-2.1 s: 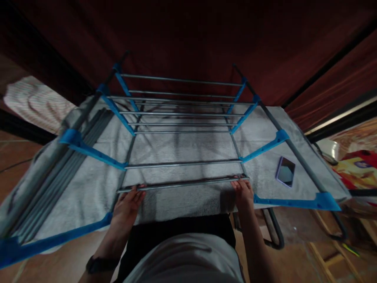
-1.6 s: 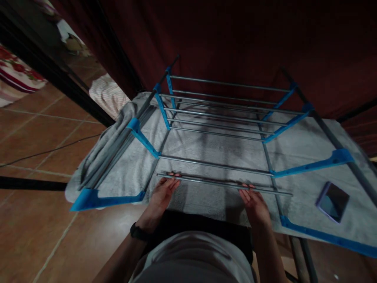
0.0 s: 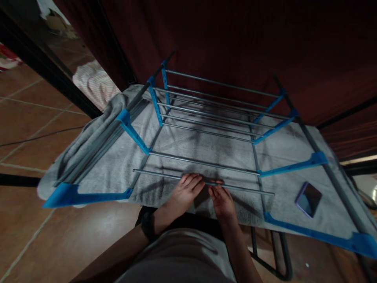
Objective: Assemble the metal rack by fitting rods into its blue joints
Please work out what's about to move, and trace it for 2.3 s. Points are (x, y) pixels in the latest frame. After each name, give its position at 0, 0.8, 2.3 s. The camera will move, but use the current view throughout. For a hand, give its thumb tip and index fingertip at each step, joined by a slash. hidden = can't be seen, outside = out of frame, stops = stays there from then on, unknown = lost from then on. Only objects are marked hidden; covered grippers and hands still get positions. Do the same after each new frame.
grey metal rod: (200, 181) (203, 178) (197, 162)
left hand: (196, 191)/(205, 186) (194, 183)/(203, 178) (211, 165)/(204, 161)

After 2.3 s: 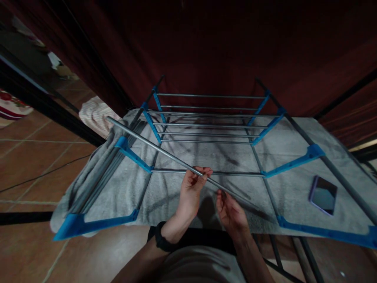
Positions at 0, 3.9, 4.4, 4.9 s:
grey metal rod: (197, 173) (204, 186) (203, 187) (206, 188)
left hand: (209, 175)/(202, 171) (160, 194)/(157, 187) unknown
right hand: (228, 194)/(226, 190) (270, 190)/(269, 191) (270, 191)/(269, 191) (270, 194)/(270, 193)

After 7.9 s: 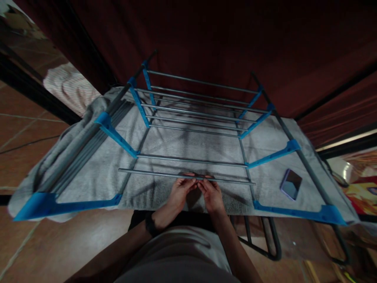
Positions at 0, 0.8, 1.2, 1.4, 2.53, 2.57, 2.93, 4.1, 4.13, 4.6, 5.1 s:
grey metal rod: (187, 176) (184, 152) (192, 125) (206, 156) (190, 176) (191, 176) (196, 178) stops
left hand: (197, 180)/(193, 177) (197, 155)/(196, 148) (194, 147)/(199, 125) (203, 161)/(211, 152) (175, 177)/(183, 175) (174, 177)/(181, 175) (168, 179)/(174, 179) (173, 181)/(178, 180) (173, 181)/(178, 179) (173, 182)/(179, 178) (167, 181)/(177, 176)
right hand: (206, 180)/(207, 179) (208, 181)/(205, 178) (206, 182)/(203, 183) (210, 180)/(208, 179) (223, 178)/(225, 177) (224, 178)/(225, 178) (228, 179)/(228, 181) unknown

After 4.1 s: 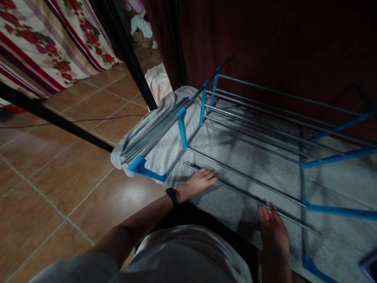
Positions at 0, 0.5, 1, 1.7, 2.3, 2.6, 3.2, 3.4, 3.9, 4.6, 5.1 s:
left hand: (211, 181)/(215, 182) (210, 182)/(217, 181) (205, 179)/(214, 177) (202, 178)/(205, 174) (199, 179)/(201, 175) (199, 180)/(202, 174) (199, 179)/(201, 175) (199, 179)/(201, 175) (200, 178)/(201, 176) (203, 176)/(207, 174) (192, 165)/(196, 163)

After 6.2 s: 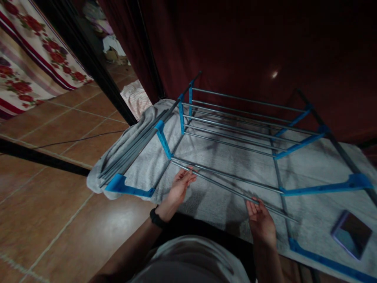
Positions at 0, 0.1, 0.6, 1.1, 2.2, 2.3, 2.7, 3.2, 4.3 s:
grey metal rod: (221, 185) (221, 185) (215, 174) (205, 158) (220, 181) (220, 183) (213, 186) (212, 188) (209, 190)
left hand: (193, 171)/(192, 170) (197, 171)/(197, 170) (226, 180)/(223, 170) (216, 170)/(215, 152) (219, 184)/(226, 182) (218, 185)/(223, 182) (210, 186)/(215, 186) (206, 189)/(210, 188) (189, 190)/(195, 181)
right hand: (259, 203)/(258, 203) (260, 202)/(258, 202) (242, 195)/(242, 194) (231, 199)/(225, 198) (258, 199)/(260, 198) (260, 200)/(262, 198) (267, 202)/(270, 200) (272, 205)/(272, 205) (270, 204)/(272, 207)

